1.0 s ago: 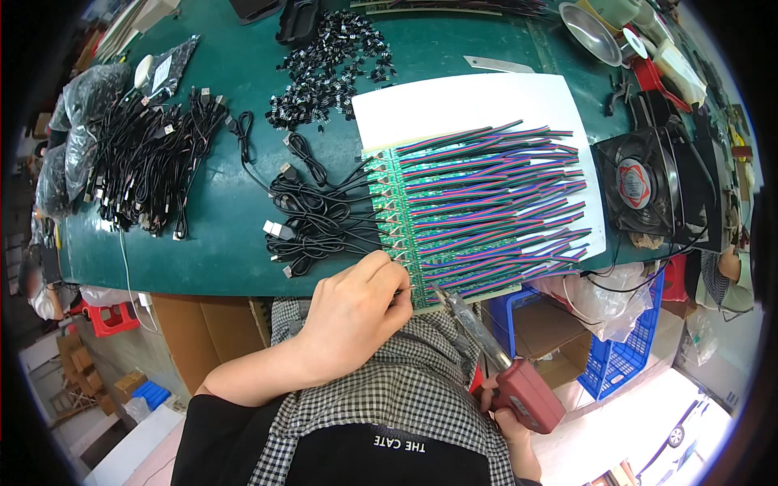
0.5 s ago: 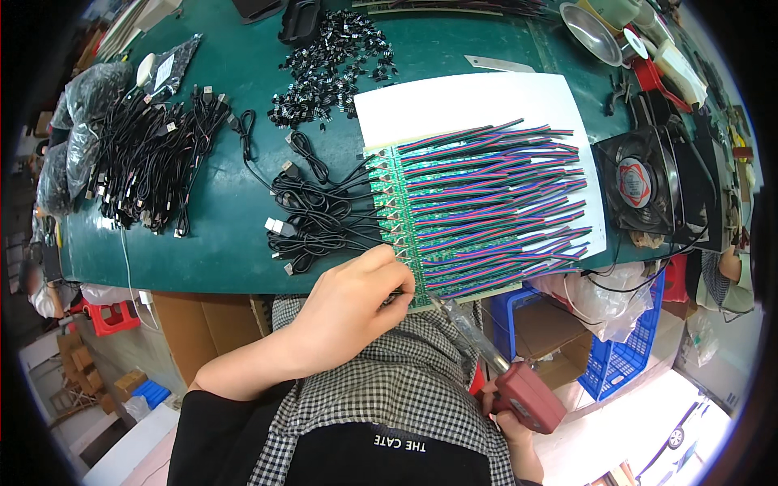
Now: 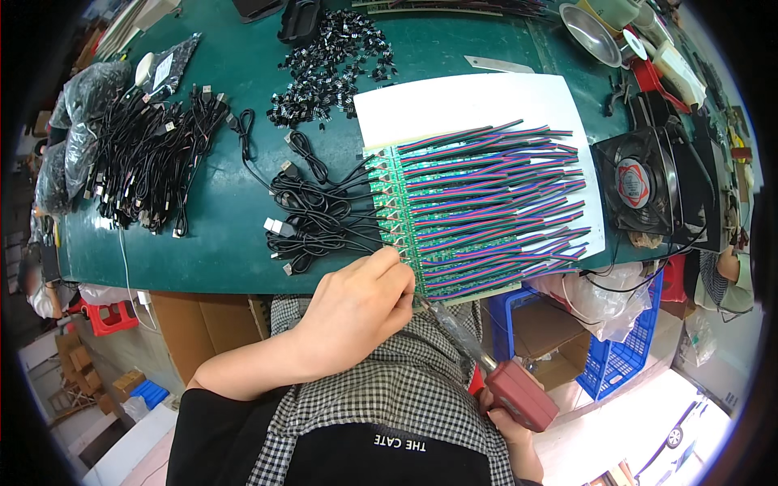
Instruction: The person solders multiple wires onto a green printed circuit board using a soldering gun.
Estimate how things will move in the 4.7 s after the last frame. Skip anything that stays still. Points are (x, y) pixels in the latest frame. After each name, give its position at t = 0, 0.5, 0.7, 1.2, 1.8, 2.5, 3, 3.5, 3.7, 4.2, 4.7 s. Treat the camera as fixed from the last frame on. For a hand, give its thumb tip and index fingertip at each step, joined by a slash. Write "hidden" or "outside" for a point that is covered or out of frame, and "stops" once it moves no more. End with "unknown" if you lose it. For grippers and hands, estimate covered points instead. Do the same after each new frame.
red soldering gun: (509, 383) (535, 377) (550, 368) (545, 365) (526, 313) (523, 313) (515, 382) (505, 385) (504, 385) (509, 384) (499, 383)
coiled black USB cable: (244, 131) (244, 131) (244, 131) (238, 136) (403, 345) (386, 324) hidden hidden hidden hidden hidden
left hand: (402, 300)/(398, 293) (405, 299)/(403, 292) (405, 304)/(405, 298) (256, 191)/(259, 180) (433, 346)/(436, 339) (410, 322)/(409, 314) (401, 299)/(403, 295) stops
right hand: (478, 416)/(493, 369) (509, 403)/(503, 374) (530, 381)/(514, 361) (516, 399)/(522, 352) (457, 352)/(486, 312) (462, 350)/(485, 310) (480, 411)/(486, 382) (468, 417)/(490, 369) (466, 417)/(488, 370) (476, 411)/(488, 376) (469, 412)/(490, 366)

